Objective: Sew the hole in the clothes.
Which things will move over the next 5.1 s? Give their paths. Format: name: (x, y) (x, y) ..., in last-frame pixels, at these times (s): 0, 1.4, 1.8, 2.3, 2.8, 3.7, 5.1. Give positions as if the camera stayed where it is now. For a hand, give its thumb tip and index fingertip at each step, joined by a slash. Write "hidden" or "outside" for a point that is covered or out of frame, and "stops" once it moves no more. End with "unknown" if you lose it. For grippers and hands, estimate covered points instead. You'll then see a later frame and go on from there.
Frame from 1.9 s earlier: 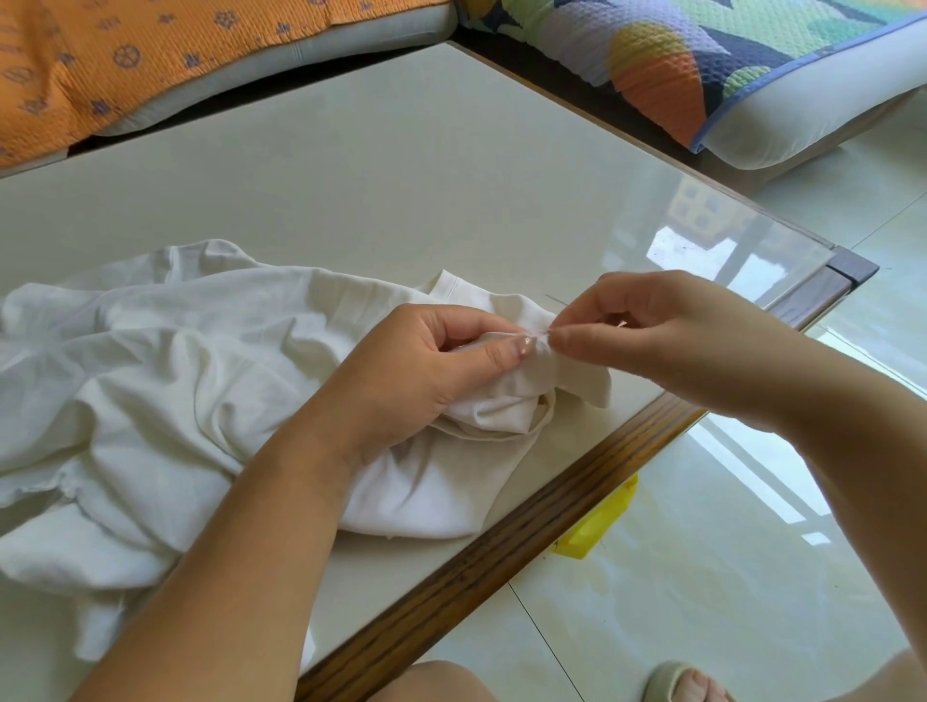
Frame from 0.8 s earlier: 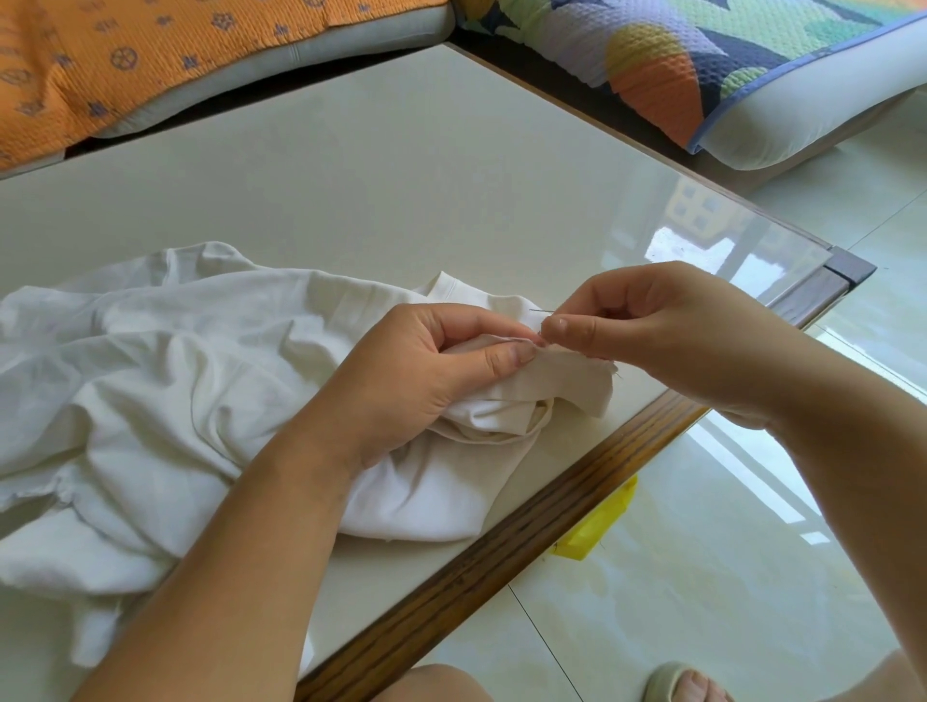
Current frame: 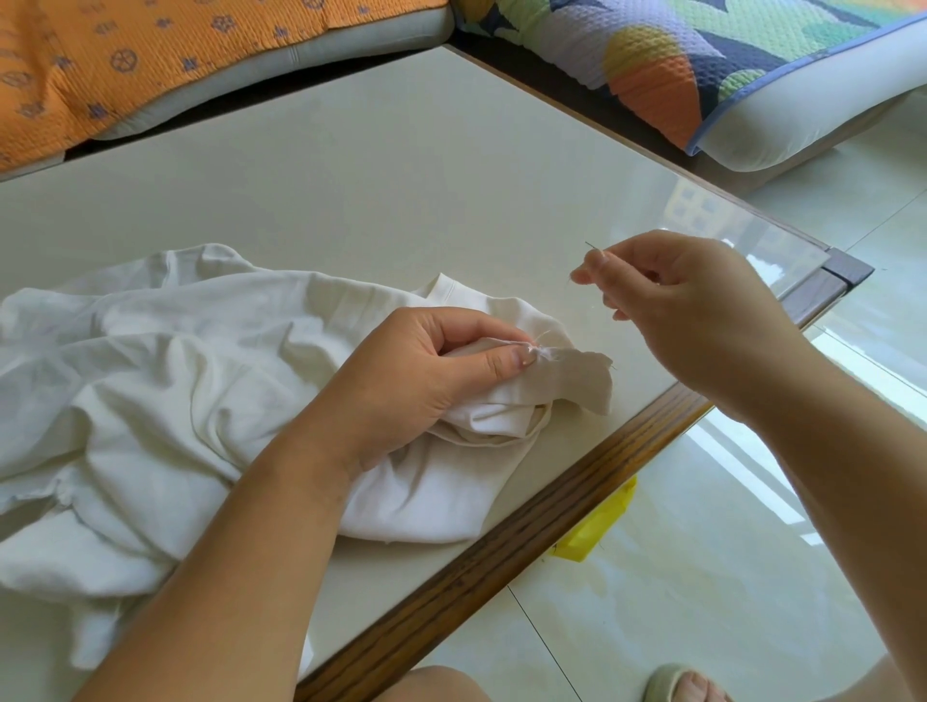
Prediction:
sewing needle with thread: (592, 248) (574, 232) (535, 286) (537, 333) (535, 340) (528, 335) (627, 215)
left hand: (528, 356)/(537, 347) (514, 342)/(528, 338) (508, 347)/(525, 337) (507, 337)/(517, 334) (504, 335)/(513, 336) (521, 339)/(530, 342) (533, 346)/(544, 340)
right hand: (583, 247)/(568, 279) (619, 271)/(567, 264) (562, 313)/(550, 317) (576, 344)/(552, 348) (577, 352)/(559, 358) (549, 344)/(539, 356) (603, 233)/(597, 231)

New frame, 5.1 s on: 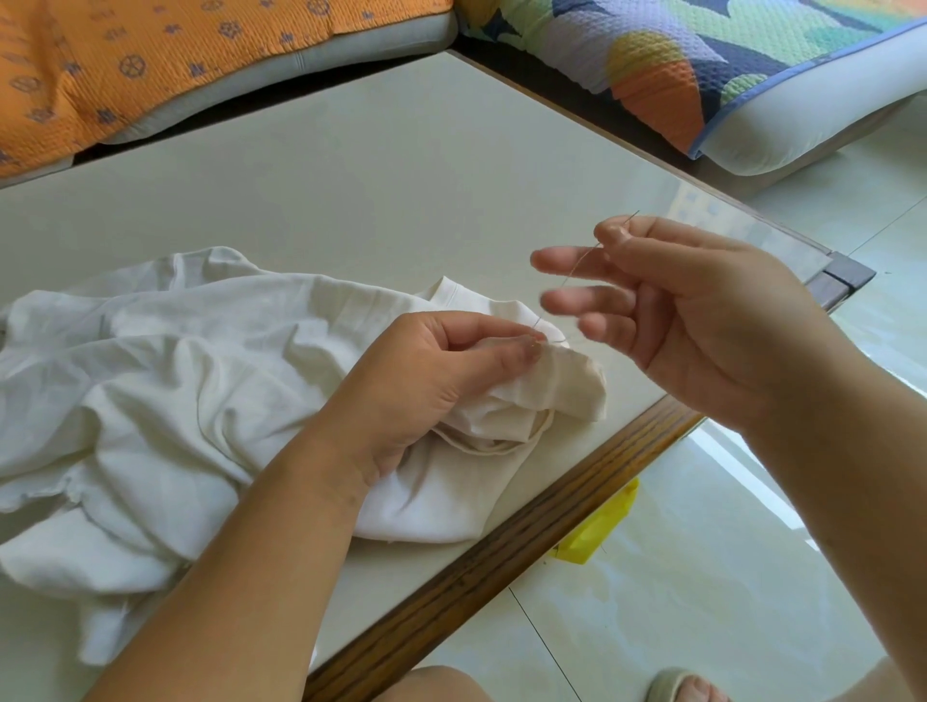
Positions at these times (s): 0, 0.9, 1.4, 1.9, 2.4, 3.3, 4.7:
sewing needle with thread: (629, 220) (660, 191) (612, 244) (562, 299) (574, 267) (544, 330) (528, 330)
left hand: (535, 349)/(546, 343) (522, 348)/(538, 350) (520, 349)/(534, 349) (518, 349)/(534, 349) (518, 345)/(533, 346) (502, 335)/(516, 335) (519, 339)/(520, 331)
right hand: (605, 237)/(599, 236) (669, 207)/(656, 207) (588, 289)/(534, 302) (553, 315)/(556, 329) (561, 295)/(543, 295) (560, 345)/(550, 340) (552, 339)/(536, 345)

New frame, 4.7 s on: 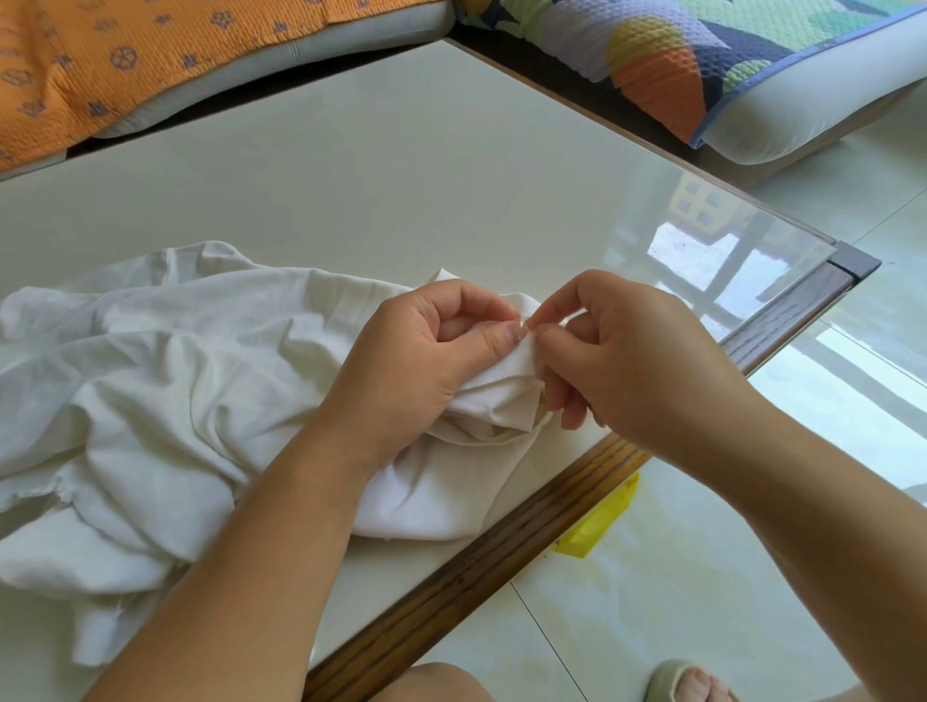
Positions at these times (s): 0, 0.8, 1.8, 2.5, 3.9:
sewing needle with thread: (526, 323) (550, 317) (590, 247) (584, 284) (550, 305)
left hand: (517, 333)/(517, 324) (539, 344)/(551, 334) (532, 349)/(551, 340) (530, 349)/(548, 343) (507, 334)/(520, 330)
right hand: (551, 332)/(534, 338) (555, 300)/(551, 313) (602, 246)/(578, 238) (581, 295)/(581, 303) (571, 314)/(553, 320)

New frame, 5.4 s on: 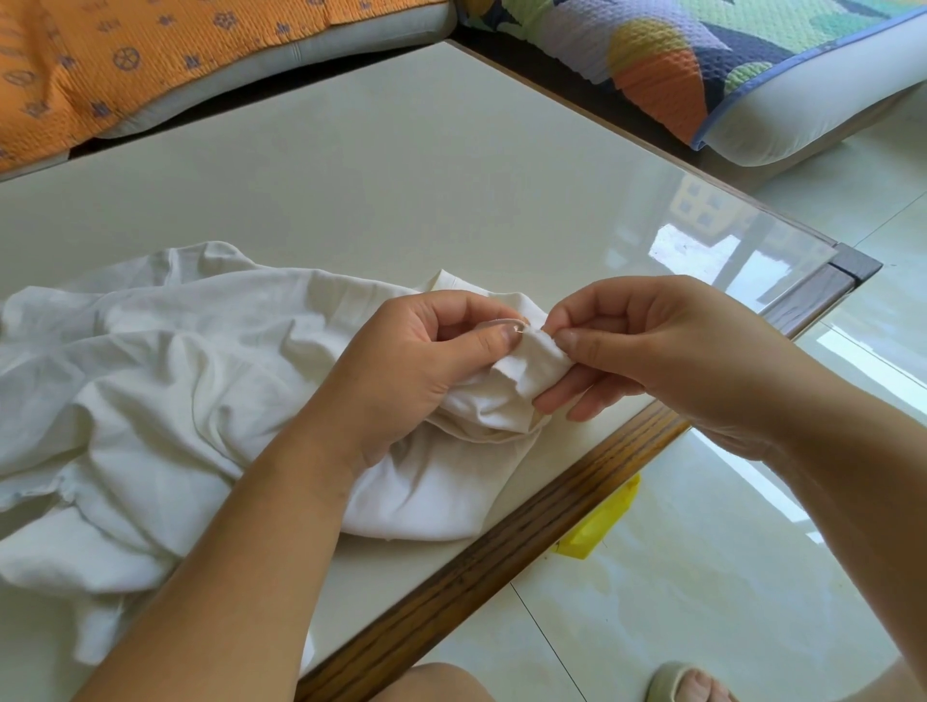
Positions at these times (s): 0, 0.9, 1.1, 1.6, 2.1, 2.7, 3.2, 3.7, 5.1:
sewing needle with thread: (533, 329) (525, 327) (522, 322) (615, 212) (580, 252) (537, 299) (632, 190) hidden (519, 334)
left hand: (513, 336)/(528, 335) (526, 345)/(527, 342) (528, 342)/(526, 345) (526, 342)/(534, 335) (525, 351)/(540, 345) (522, 351)/(540, 347) (521, 353)/(538, 349) (520, 347)/(534, 343) (490, 318)/(521, 324)
right hand: (557, 340)/(544, 353) (541, 325)/(528, 332) (541, 328)/(517, 325) (603, 218)/(598, 235) (685, 165)/(684, 170) (548, 327)/(533, 345) (627, 217)/(605, 222) (662, 210)/(607, 190) (550, 363)/(516, 349)

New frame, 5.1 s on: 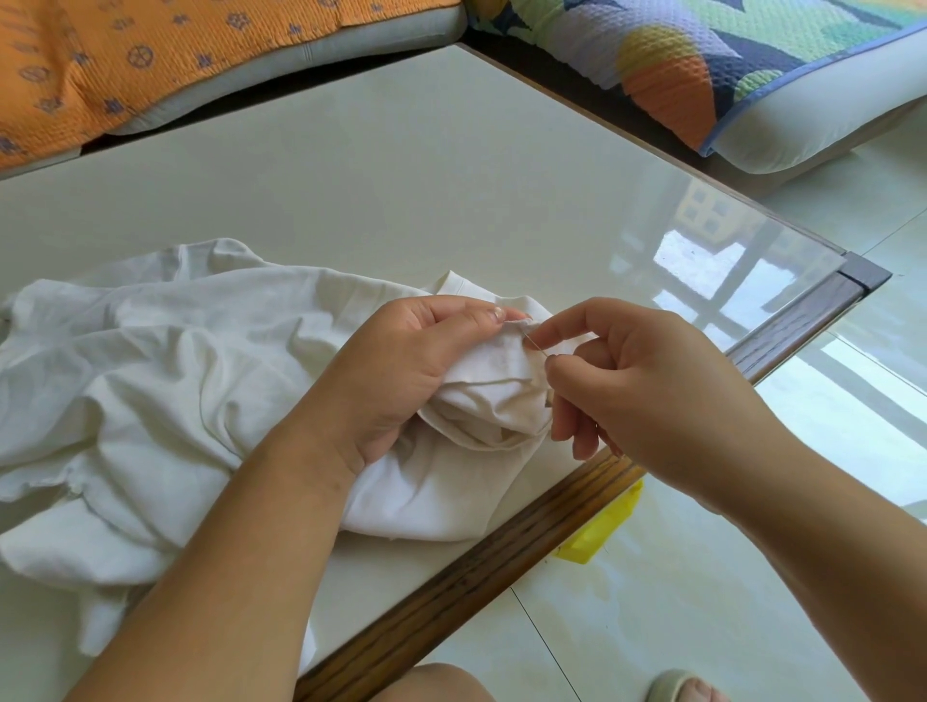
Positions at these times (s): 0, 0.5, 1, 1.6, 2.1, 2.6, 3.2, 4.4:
sewing needle with thread: (527, 336) (531, 337) (543, 302) (549, 304) (667, 196) (618, 250) (554, 319) (572, 282)
left hand: (498, 320)/(529, 326) (513, 333)/(546, 326) (537, 333)/(537, 314) (547, 346)/(555, 332) (544, 354)/(556, 344) (532, 365)/(554, 362) (529, 361)/(554, 359) (520, 339)/(531, 345)
right hand: (558, 366)/(524, 351) (560, 361)/(529, 352) (558, 328)/(553, 338) (555, 304)/(549, 318) (645, 215)/(639, 214) (660, 218)/(654, 219) (560, 345)/(551, 364) (564, 327)/(565, 335)

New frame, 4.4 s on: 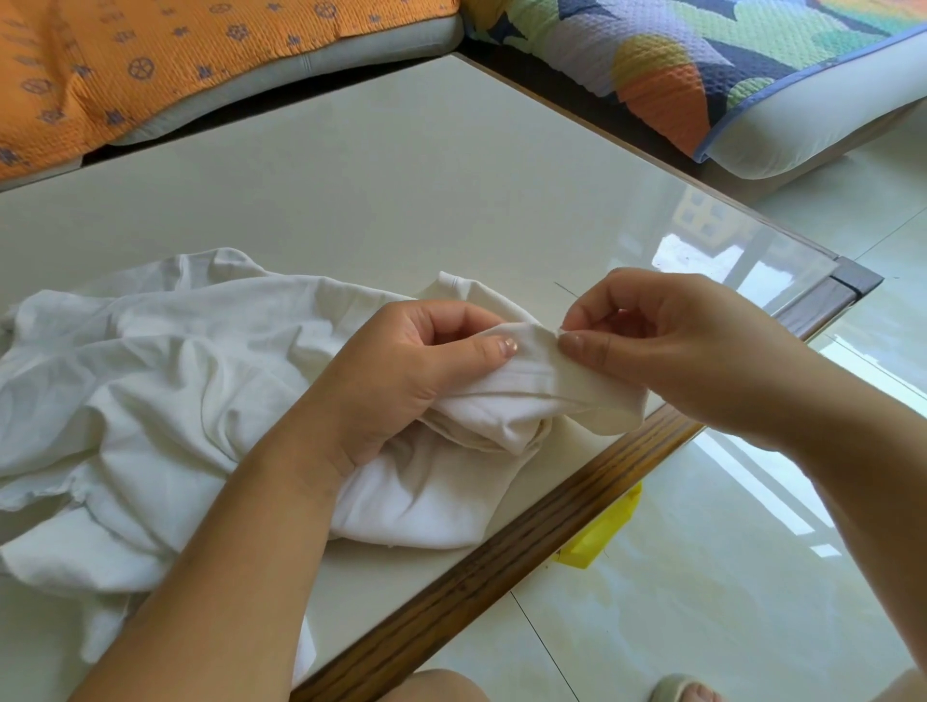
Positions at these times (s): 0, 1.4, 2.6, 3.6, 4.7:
sewing needle with thread: (566, 290) (548, 352) (537, 342) (561, 302) hidden
left hand: (516, 347)/(527, 352) (511, 350)/(524, 350) (525, 351)/(536, 350) (525, 356)/(534, 356) (537, 368)/(546, 363)
right hand: (559, 334)/(560, 342) (573, 350)/(556, 358) (549, 351)/(539, 364) (576, 265)/(584, 280) (609, 226)/(602, 224)

